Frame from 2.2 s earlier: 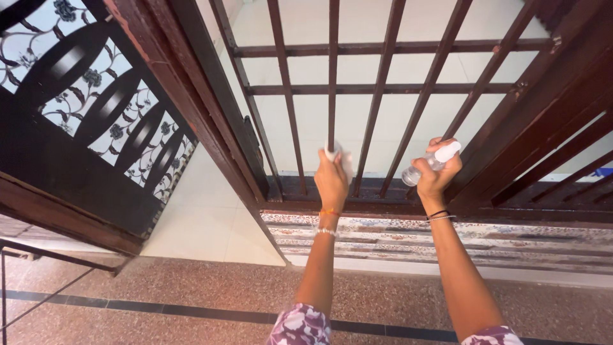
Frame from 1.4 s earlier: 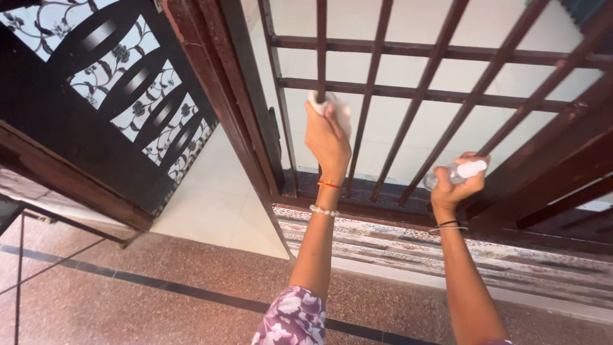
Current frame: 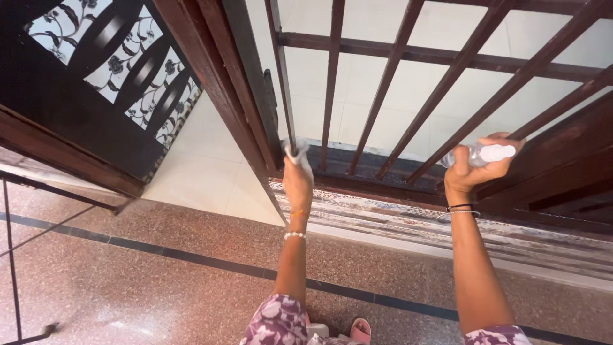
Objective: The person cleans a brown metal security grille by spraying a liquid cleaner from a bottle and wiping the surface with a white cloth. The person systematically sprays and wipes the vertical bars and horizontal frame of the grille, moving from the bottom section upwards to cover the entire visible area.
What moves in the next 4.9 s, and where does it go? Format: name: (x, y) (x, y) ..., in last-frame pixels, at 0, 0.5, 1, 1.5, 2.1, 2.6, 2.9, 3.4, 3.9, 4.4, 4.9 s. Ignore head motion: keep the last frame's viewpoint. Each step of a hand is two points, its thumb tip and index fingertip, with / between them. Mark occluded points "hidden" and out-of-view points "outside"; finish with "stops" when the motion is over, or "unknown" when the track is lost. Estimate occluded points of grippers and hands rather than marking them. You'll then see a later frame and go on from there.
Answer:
clear spray bottle with white nozzle: (476, 155) (483, 159) (493, 161) (506, 159) (502, 161) (502, 162) stops
white cloth: (301, 158) (189, 107) (252, 122) (271, 164) (246, 32) (281, 157) (262, 69) (277, 143) (273, 102) (253, 156) (244, 150)
left hand: (299, 156)/(299, 154) (225, 134)/(174, 113) (278, 131)/(261, 119) (292, 178)/(278, 157) (266, 75)/(273, 47) (268, 168)/(290, 164) (269, 89)/(283, 78) (277, 151)/(290, 147) (301, 138)/(293, 95) (263, 161)/(235, 147) (222, 129)/(238, 124)
right hand: (466, 151)/(486, 144) (474, 152)/(492, 147) (480, 157)/(501, 153) (493, 156)/(514, 147) (490, 160)/(508, 156) (488, 160)/(510, 154) (492, 161)/(514, 157) (493, 164)/(514, 157) (490, 162)/(513, 157) (491, 166)/(512, 161) (492, 167)/(511, 160)

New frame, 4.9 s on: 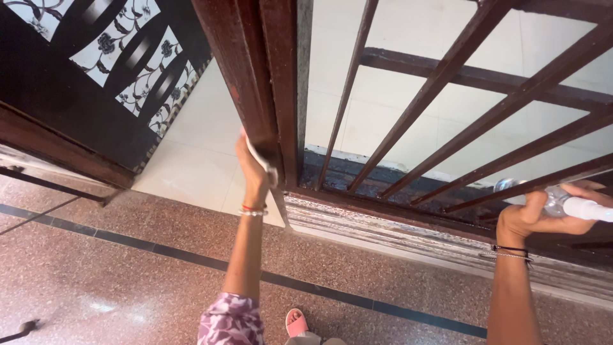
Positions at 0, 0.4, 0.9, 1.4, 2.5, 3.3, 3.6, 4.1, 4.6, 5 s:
clear spray bottle with white nozzle: (554, 200) (557, 203) (560, 206) (561, 207) (554, 206) (555, 209) (556, 206) (553, 208) stops
white cloth: (262, 160) (254, 73) (294, 192) (348, 190) (408, 184) (419, 189) (463, 202) (399, 199) (340, 199) (405, 223)
left hand: (239, 136)/(256, 130) (265, 84)/(206, 48) (298, 191)/(268, 185) (364, 195)/(357, 177) (429, 216)/(427, 176) (445, 215)/(441, 183) (508, 230)/(503, 203) (419, 225)/(407, 189) (355, 211)/(334, 194) (403, 250)/(424, 231)

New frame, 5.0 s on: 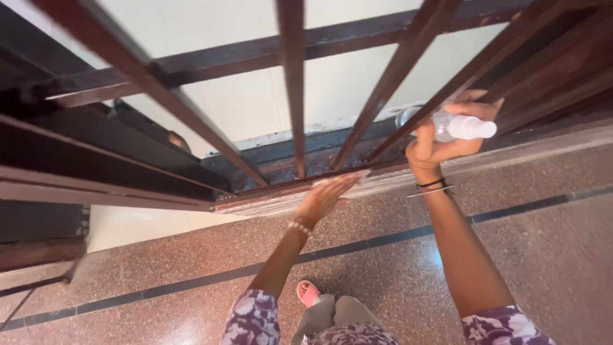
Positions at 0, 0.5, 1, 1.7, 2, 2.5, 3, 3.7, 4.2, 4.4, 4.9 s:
clear spray bottle with white nozzle: (443, 126) (444, 119) (450, 124) (444, 124) (444, 121) (448, 120) (449, 124) (446, 130) (427, 197) (419, 205) (412, 227)
white cloth: (343, 177) (308, 184) (269, 192) (272, 154) (372, 138) (381, 146) (265, 190) (370, 149) (300, 172) (349, 189) (390, 205)
left hand: (353, 203)/(361, 179) (424, 177)/(445, 153) (282, 210)/(278, 184) (325, 176)/(283, 131) (411, 170)/(392, 127) (408, 155)/(408, 143) (296, 196)/(274, 175) (415, 172)/(395, 147) (317, 172)/(310, 158) (342, 185)/(344, 168) (389, 236)/(371, 207)
right hand: (429, 119)/(455, 109) (426, 113)/(453, 103) (428, 118)/(456, 104) (429, 117)/(452, 108) (430, 114)/(456, 106) (433, 113)/(455, 104) (435, 118)/(454, 107) (427, 122)/(450, 113) (416, 193)/(418, 178) (403, 201)/(403, 189) (400, 211)/(406, 199)

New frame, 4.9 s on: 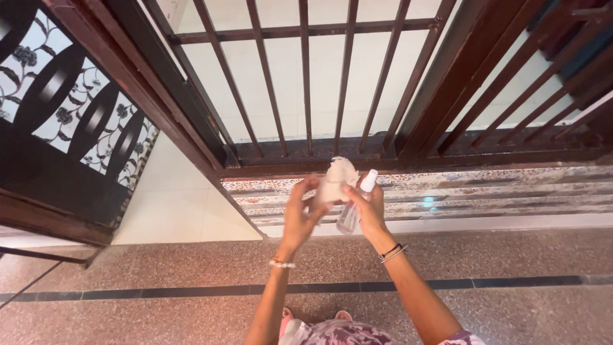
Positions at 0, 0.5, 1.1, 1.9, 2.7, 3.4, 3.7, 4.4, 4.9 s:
clear spray bottle with white nozzle: (354, 205) (349, 214) (351, 210) (333, 225) (287, 178) (242, 110) (243, 111) (253, 112) (260, 118)
white cloth: (337, 181) (324, 188) (325, 193) (324, 188) (367, 165) (370, 78) (377, 90) (382, 88) (376, 125)
left hand: (332, 203)/(320, 176) (301, 201)/(304, 190) (319, 220)/(319, 218) (314, 179)/(308, 172) (274, 166)/(287, 158) (256, 114)/(253, 107) (253, 112)/(251, 107) (262, 115)/(264, 111) (270, 117)/(268, 113)
right hand: (344, 188)/(353, 184) (344, 195)/(351, 194) (338, 199)/(344, 194) (321, 223)/(319, 210) (366, 178)/(363, 166) (387, 76)/(397, 57) (388, 85)/(396, 77) (386, 89)/(403, 71) (377, 122)/(388, 116)

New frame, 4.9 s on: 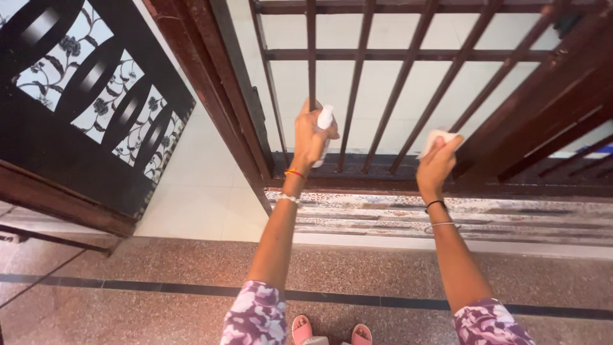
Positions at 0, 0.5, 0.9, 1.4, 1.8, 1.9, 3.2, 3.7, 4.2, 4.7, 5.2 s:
clear spray bottle with white nozzle: (323, 133) (310, 110) (272, 113) (284, 126) (290, 124) (289, 125) (285, 133) (283, 135) (281, 138) (279, 142) (284, 138)
white cloth: (438, 142) (469, 121) (425, 105) (382, 170) (400, 82) (399, 85) (332, 164) (339, 83) (333, 172) (298, 84) (308, 169)
left hand: (334, 133)/(331, 128) (327, 112)/(322, 110) (294, 108)/(277, 98) (297, 118)/(283, 114) (306, 120)/(294, 111) (307, 118)/(294, 110) (300, 129)/(295, 111) (298, 133)/(294, 113) (295, 138)/(289, 125) (293, 138)/(291, 126) (295, 138)/(294, 131)
right hand: (441, 139)/(452, 133) (472, 128)/(491, 114) (426, 112)/(431, 102) (383, 175)/(384, 166) (390, 91)/(405, 83) (386, 87)/(400, 82) (330, 169)/(329, 159) (339, 92)/(338, 75) (334, 176)/(331, 167) (297, 97)/(298, 84) (311, 172)/(311, 164)

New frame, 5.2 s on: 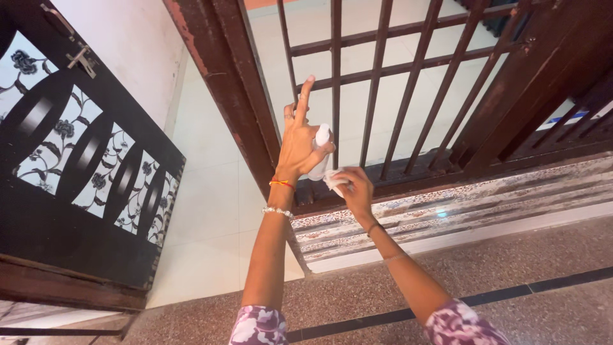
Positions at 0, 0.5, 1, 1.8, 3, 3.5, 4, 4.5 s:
white cloth: (335, 180) (363, 88) (356, 163) (386, 131) (408, 165) (473, 65) (461, 152) (507, 72)
left hand: (331, 149)/(327, 144) (333, 156)/(325, 150) (332, 151)/(322, 148) (330, 151)/(316, 149) stops
right hand: (338, 183)/(337, 175) (365, 79)/(376, 70) (355, 161)/(368, 151) (387, 125)/(397, 115) (407, 163)/(413, 157) (461, 72)/(490, 60) (458, 157)/(474, 144) (499, 74)/(520, 66)

